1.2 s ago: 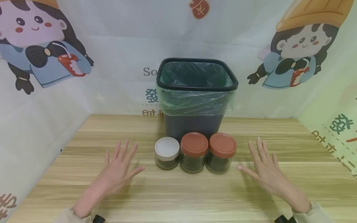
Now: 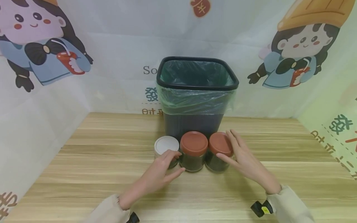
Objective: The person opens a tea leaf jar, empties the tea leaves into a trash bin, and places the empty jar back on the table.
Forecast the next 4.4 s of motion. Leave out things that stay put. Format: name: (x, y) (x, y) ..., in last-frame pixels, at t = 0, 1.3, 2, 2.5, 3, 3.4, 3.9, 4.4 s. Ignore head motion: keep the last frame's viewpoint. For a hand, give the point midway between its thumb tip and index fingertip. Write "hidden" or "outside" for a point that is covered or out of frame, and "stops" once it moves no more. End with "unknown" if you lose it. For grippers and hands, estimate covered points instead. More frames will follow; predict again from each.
clear glass tea jar: (218, 160) (216, 169) (210, 178) (204, 183) (199, 185) (195, 186) (193, 186) (192, 188)
red-brown jar lid: (221, 144) (221, 153) (215, 162) (208, 168) (201, 169) (197, 171) (194, 172) (193, 174)
left hand: (178, 158) (192, 165) (192, 169) (191, 171) (190, 173) stops
right hand: (215, 140) (210, 150) (204, 159) (196, 163) (191, 166) (187, 166) (185, 166) (184, 166)

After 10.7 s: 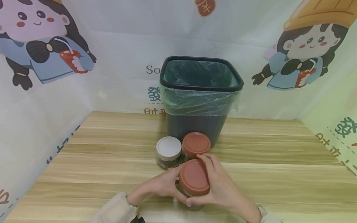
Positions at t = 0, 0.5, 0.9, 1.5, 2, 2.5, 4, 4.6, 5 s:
clear glass tea jar: (194, 193) (194, 193) (194, 193) (194, 191) (195, 186) (195, 187) (196, 186) (187, 182) (169, 163)
red-brown jar lid: (195, 177) (195, 177) (196, 176) (200, 173) (222, 162) (233, 154) (223, 147) (226, 149) (226, 149)
left hand: (189, 177) (189, 177) (189, 177) (188, 177) (189, 179) (188, 181) (189, 183) (181, 177) (167, 163)
right hand: (186, 173) (186, 171) (187, 170) (191, 166) (211, 157) (223, 150) (215, 144) (222, 134) (226, 122)

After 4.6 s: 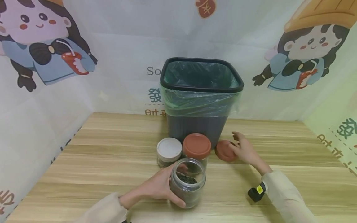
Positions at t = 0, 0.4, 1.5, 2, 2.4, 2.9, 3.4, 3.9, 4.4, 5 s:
clear glass tea jar: (187, 183) (169, 164) (137, 83) (151, 57) (160, 52) (167, 50) (171, 50) (175, 49) (179, 47) (182, 44)
left hand: (182, 179) (167, 165) (137, 86) (146, 64) (153, 59) (159, 56) (160, 51) (163, 47) (167, 45) (173, 38)
right hand: (222, 136) (227, 123) (230, 80) (224, 83) (227, 81) (227, 85) stops

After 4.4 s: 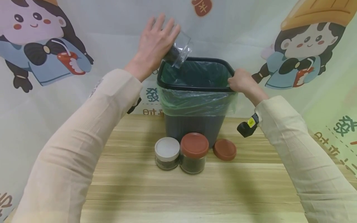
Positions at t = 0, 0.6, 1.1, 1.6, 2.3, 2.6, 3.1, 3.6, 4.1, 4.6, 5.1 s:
clear glass tea jar: (175, 46) (178, 43) (178, 41) (180, 40) (182, 42) (183, 45) (185, 51) (185, 60) (185, 62) (185, 63) (188, 53)
left hand: (163, 45) (169, 38) (172, 36) (176, 34) (180, 37) (182, 43) (186, 52) (187, 58) (183, 58) (179, 58) (188, 49)

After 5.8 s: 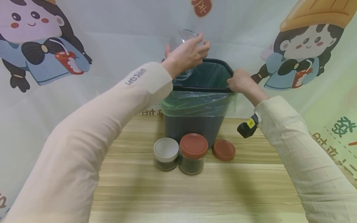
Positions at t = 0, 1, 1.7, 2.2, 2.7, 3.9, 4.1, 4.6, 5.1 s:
clear glass tea jar: (183, 55) (186, 51) (182, 56) (175, 43) (167, 44) (133, 106) (146, 133) (180, 177) (207, 183)
left hand: (180, 55) (185, 51) (173, 54) (167, 52) (161, 51) (136, 109) (147, 133) (177, 174) (199, 179)

